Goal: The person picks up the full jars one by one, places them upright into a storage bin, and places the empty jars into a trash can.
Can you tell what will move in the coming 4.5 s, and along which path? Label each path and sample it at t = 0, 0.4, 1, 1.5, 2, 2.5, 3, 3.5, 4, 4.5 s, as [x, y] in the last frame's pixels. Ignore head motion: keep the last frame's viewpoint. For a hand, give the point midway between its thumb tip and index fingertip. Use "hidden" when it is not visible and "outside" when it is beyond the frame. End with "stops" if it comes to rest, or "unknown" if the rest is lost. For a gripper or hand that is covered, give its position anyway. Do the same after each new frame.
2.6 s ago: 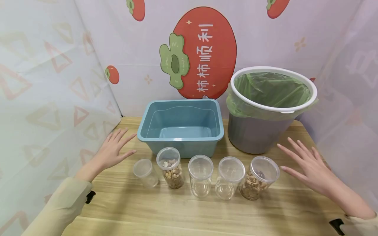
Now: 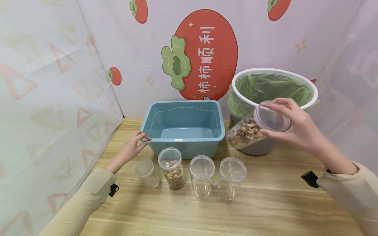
clear jar of brown nuts: [258, 127] [240, 108] [213, 108] [207, 116] [208, 121] [208, 123] stops
right hand: [264, 120] [245, 100] [212, 94] [203, 102] [204, 109] [203, 113] [202, 117] [202, 117] [201, 117] [190, 124]

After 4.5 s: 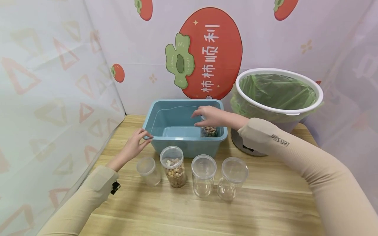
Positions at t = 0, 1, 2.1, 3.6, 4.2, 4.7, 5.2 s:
clear jar of light mixed nuts: [174, 167] [174, 167] [173, 169] [185, 110] [194, 113] [195, 121] [194, 127]
right hand: [193, 123] [167, 157] [165, 162] [189, 89] [194, 97] [190, 111] [189, 122]

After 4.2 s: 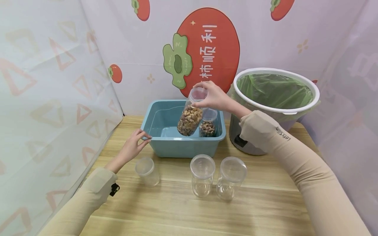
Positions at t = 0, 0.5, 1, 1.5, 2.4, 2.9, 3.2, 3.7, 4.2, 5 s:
clear jar of light mixed nuts: [193, 113] [193, 121] [193, 128] [194, 131] [197, 129] stops
left hand: [150, 141] [150, 141] [150, 141] [150, 141] [150, 141] [161, 143] [175, 148] [194, 162] [205, 169] [208, 174]
right hand: [193, 97] [188, 111] [187, 122] [189, 129] [201, 124] [221, 121] [244, 117] [280, 113] [291, 115] [293, 114]

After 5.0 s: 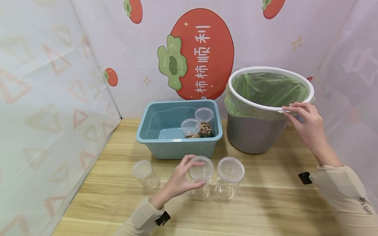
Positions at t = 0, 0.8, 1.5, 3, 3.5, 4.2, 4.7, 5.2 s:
empty clear lidded jar: [201, 178] [193, 157] [199, 116] [241, 65] [247, 83] hidden hidden hidden
left hand: [205, 174] [194, 148] [199, 99] [232, 45] [244, 67] [225, 105] [208, 124] [183, 143]

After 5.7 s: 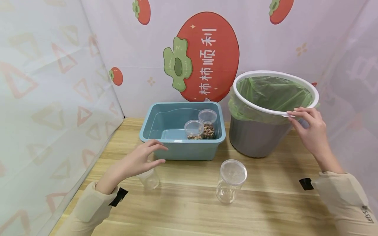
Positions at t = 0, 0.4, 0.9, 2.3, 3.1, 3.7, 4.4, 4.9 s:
small frosted empty jar: [149, 177] [149, 177] [149, 177] [149, 174] [155, 167] [170, 156] [184, 137] [194, 115]
left hand: [165, 158] [155, 166] [150, 169] [150, 171] [155, 162] [169, 150] [183, 128] [192, 103]

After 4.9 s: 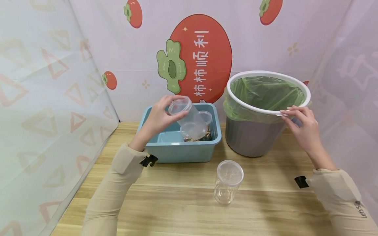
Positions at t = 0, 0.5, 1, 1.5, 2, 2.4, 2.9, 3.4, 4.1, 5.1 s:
small frosted empty jar: [188, 118] [201, 92] [224, 77] [243, 79] [246, 89] hidden hidden hidden hidden hidden
left hand: [186, 106] [199, 78] [224, 62] [243, 67] [250, 79] [247, 88] [241, 114] [239, 144] [236, 168] [237, 180]

